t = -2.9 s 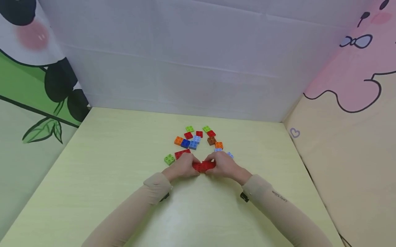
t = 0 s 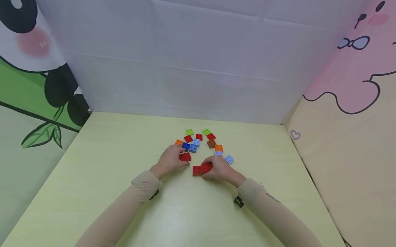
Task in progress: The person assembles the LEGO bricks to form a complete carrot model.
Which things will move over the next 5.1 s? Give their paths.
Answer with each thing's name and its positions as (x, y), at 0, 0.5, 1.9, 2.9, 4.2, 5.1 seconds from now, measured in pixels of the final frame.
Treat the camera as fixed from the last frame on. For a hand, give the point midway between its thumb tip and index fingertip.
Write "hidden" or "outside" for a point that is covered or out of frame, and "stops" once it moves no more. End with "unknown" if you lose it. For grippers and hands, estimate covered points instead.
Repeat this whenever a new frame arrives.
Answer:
long red LEGO brick: (184, 157) (185, 157) (191, 162) (194, 166) stops
left hand: (182, 157) (183, 158) (190, 162) (193, 167) stops

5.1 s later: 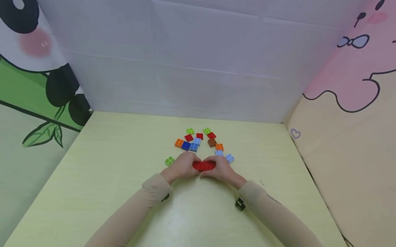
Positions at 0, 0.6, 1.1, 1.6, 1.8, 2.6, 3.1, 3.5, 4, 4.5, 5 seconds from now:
lime green square LEGO brick: (170, 161) (170, 161) (170, 161) (170, 161) (170, 161) (170, 161) (173, 160) (178, 157) (185, 160) (189, 162) (190, 163)
left hand: (196, 167) (195, 167) (194, 168) (189, 166) (183, 164) (169, 162) (172, 161) (179, 158) (185, 160) (188, 162) (189, 163)

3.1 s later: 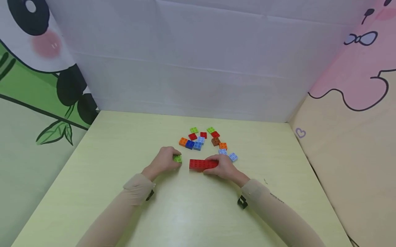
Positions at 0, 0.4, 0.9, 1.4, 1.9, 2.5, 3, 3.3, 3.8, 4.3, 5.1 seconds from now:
lime green square LEGO brick: (177, 158) (182, 156) (189, 159) (193, 160) stops
left hand: (176, 159) (182, 157) (188, 159) (192, 160) (193, 162) (193, 162) (193, 163) (193, 163) (192, 163) (192, 162) (194, 165)

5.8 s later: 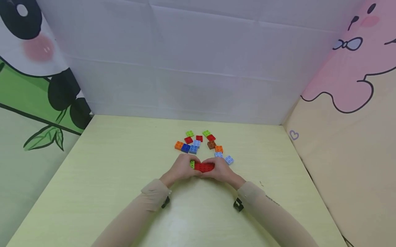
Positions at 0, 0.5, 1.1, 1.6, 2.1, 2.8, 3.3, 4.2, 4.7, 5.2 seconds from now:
light blue square LEGO brick: (229, 160) (229, 160) (229, 160) (229, 160) (229, 160) (222, 159) (217, 163) stops
right hand: (194, 169) (195, 169) (208, 161) (220, 156) (221, 159) (214, 159) (209, 163) (208, 166) stops

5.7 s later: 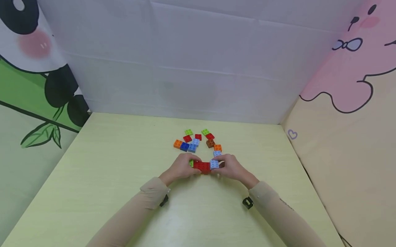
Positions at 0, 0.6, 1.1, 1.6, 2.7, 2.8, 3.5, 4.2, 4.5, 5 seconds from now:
light blue square LEGO brick: (217, 154) (217, 154) (217, 154) (217, 154) (219, 157) (219, 157) (216, 151) (209, 156) (206, 158) (206, 162)
right hand: (205, 166) (206, 166) (210, 166) (215, 158) (212, 158) (212, 159) (209, 151) (200, 157) (197, 159) (198, 162)

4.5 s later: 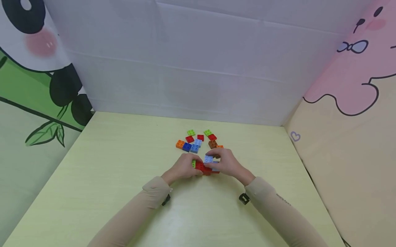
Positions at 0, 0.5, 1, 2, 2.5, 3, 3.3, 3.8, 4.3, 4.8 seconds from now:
left hand: (198, 168) (198, 168) (198, 168) (198, 167) (198, 168) (198, 168) (198, 168) (195, 156) (180, 142) (175, 142)

